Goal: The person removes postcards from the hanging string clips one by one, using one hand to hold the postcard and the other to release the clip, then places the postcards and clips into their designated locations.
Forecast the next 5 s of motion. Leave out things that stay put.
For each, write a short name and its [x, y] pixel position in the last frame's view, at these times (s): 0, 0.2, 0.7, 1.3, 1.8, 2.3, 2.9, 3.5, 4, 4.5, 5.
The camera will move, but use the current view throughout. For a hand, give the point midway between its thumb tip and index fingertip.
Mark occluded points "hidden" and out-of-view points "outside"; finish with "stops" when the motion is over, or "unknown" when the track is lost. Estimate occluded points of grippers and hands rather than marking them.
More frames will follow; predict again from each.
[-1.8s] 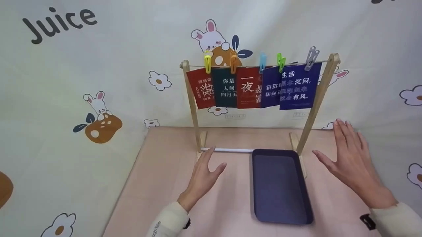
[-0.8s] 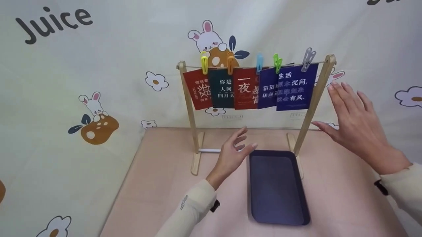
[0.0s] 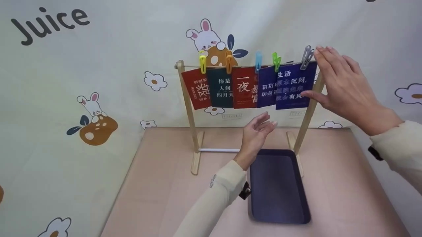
blue postcard reading 生活: [295, 86] [295, 86] [295, 86] [295, 86] [297, 88] [297, 90] [292, 100] [267, 112] [249, 125] [237, 142] [226, 154]
gray clip: [307, 58] [307, 58] [307, 58] [307, 58] [308, 59] [309, 54] [308, 52] [299, 53] [285, 75] [276, 100] [272, 127]
left hand: [270, 120] [274, 116] [273, 113] [279, 109] [282, 111] [281, 115] [275, 123] [252, 135] [236, 148] [224, 162] [215, 174]
right hand: [305, 76] [299, 72] [300, 51] [302, 47] [304, 49] [306, 47] [307, 43] [299, 49] [286, 72] [277, 102] [273, 128]

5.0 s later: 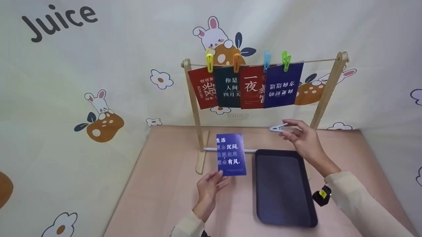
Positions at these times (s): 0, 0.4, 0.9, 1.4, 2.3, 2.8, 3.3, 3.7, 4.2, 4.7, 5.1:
blue postcard reading 生活: [231, 155] [230, 165] [229, 178] [233, 184] [231, 185] [230, 186] [228, 185] [235, 190] stops
gray clip: [279, 128] [275, 142] [275, 161] [276, 167] stops
left hand: [220, 174] [222, 183] [219, 193] [220, 198] [219, 199] [219, 199] [219, 197] [225, 190] [233, 176] [235, 148] [242, 133]
right hand: [281, 129] [278, 143] [277, 161] [278, 167] [280, 170] [280, 170] [282, 167] [279, 159] [281, 155] [287, 139] [288, 111]

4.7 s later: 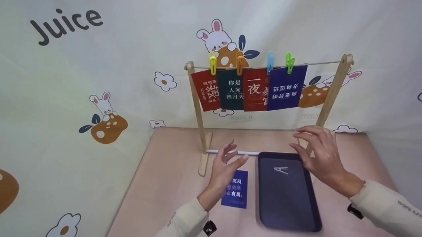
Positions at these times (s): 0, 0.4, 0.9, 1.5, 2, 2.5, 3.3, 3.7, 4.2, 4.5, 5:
blue postcard reading 向更好的方向迈进: [286, 88] [286, 88] [286, 88] [286, 88] [287, 91] [285, 93] [287, 95] [290, 96] [285, 106] [276, 112] [265, 126]
green clip: [289, 64] [289, 64] [289, 64] [289, 64] [289, 64] [290, 64] [292, 64] [292, 56] [294, 54] [297, 55] [288, 76]
left hand: [237, 150] [245, 136] [262, 116] [272, 100] [270, 96] [274, 104] [274, 105] [277, 107] [271, 116] [262, 122] [252, 135]
right hand: [291, 142] [291, 113] [288, 85] [285, 55] [282, 50] [285, 56] [287, 59] [290, 52] [293, 52] [295, 55] [288, 76]

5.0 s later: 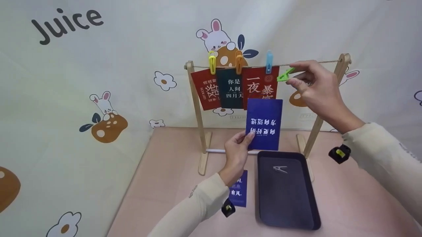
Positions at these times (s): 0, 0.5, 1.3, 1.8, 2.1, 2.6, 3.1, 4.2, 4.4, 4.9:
blue postcard reading 向更好的方向迈进: [264, 124] [253, 141] [237, 178] [231, 189] [228, 191] stops
green clip: [286, 75] [275, 99] [267, 136] [267, 156] [272, 163] [277, 176] [281, 176] stops
left hand: [251, 133] [241, 150] [228, 185] [222, 197] [219, 198] [217, 197] [217, 196] [217, 198] stops
right hand: [287, 75] [278, 100] [269, 137] [269, 157] [273, 165] [277, 178] [282, 178] [284, 179] [285, 180] [283, 183]

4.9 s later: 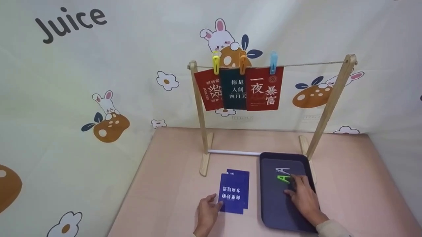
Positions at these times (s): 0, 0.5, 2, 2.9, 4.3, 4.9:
left hand: [216, 200] [221, 201] [240, 146] [241, 118] [251, 115] [248, 115]
right hand: [286, 185] [286, 182] [275, 117] [268, 65] [263, 60] [264, 64]

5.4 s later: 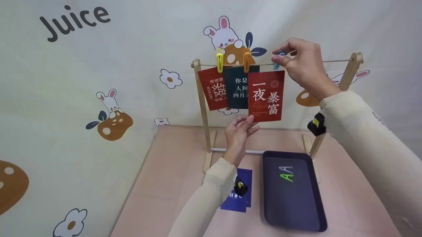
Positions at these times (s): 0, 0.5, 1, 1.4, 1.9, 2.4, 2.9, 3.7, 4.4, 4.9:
red postcard reading 一夜暴富: [266, 96] [269, 103] [268, 113] [268, 125] [256, 142] [245, 155] [236, 164] [233, 184] [231, 190] [231, 189]
light blue clip: [279, 61] [282, 53] [285, 69] [290, 82] [292, 105] [285, 127] [282, 147] [283, 175] [285, 185] [286, 185]
left hand: [249, 118] [252, 124] [249, 134] [248, 144] [238, 161] [231, 172] [223, 180] [219, 194] [217, 203] [218, 201]
right hand: [270, 57] [276, 47] [281, 66] [290, 77] [292, 102] [285, 128] [283, 149] [282, 176] [286, 185] [288, 185]

